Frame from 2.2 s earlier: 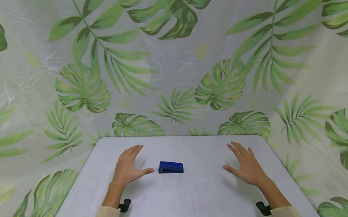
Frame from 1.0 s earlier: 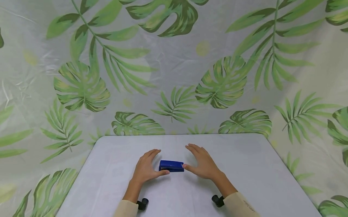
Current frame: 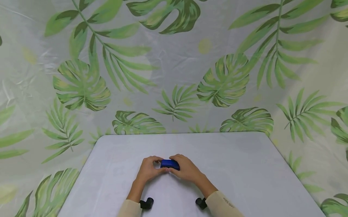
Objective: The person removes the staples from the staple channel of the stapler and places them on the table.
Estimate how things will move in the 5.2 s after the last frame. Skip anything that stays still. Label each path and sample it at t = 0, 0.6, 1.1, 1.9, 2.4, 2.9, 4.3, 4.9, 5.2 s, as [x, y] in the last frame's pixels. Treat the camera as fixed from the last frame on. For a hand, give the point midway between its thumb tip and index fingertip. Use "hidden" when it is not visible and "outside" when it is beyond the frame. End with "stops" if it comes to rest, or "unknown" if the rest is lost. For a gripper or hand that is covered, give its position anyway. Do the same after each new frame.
blue stapler: [171, 165] [170, 164] [169, 164] [172, 165] [174, 166] [176, 166] [180, 166] stops
right hand: [171, 163] [167, 162] [166, 163] [170, 159] [174, 156] [180, 154] [200, 154] [205, 159] [205, 160]

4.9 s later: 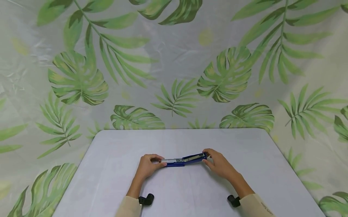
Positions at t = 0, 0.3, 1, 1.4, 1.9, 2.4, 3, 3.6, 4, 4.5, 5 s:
silver staple strip: [173, 160] [173, 160] [173, 160] [173, 160] [173, 160] [173, 160] [172, 161] [172, 161] [173, 161] [177, 157] [183, 155]
right hand: [204, 156] [205, 156] [191, 154] [180, 158] [179, 161] [178, 161] [177, 161] [176, 160] [177, 159] [181, 157] [187, 154]

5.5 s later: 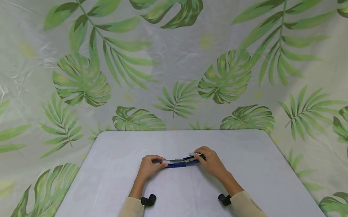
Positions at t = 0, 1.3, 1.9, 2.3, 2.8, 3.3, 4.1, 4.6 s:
silver staple strip: [192, 154] [214, 153] [219, 155] [221, 159] [222, 161] stops
right hand: [196, 154] [218, 152] [223, 155] [225, 158] [226, 160] stops

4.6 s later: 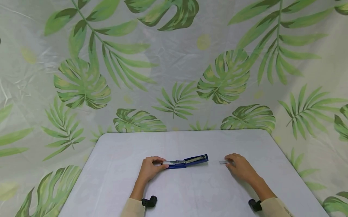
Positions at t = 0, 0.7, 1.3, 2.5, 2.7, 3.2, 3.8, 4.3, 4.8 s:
blue stapler: [182, 164] [182, 164] [182, 164] [179, 165] [176, 166] stops
right hand: [227, 161] [220, 155] [206, 150] [177, 155] [174, 159] [173, 163] [172, 163] [171, 162] [170, 160]

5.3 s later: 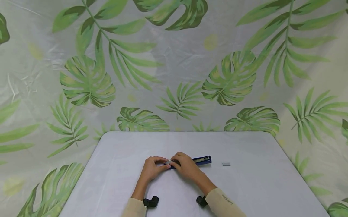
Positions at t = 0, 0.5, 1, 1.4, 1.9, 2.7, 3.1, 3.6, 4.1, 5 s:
blue stapler: [176, 165] [177, 166] [182, 165] [184, 165] stops
silver staple strip: [170, 162] [171, 160] [177, 158] [183, 155] [193, 153] [214, 149] [224, 151] [232, 152] [237, 156] [235, 162]
right hand: [173, 161] [175, 160] [181, 157] [187, 155] [197, 152] [218, 149] [230, 151] [238, 151] [241, 155] [239, 161]

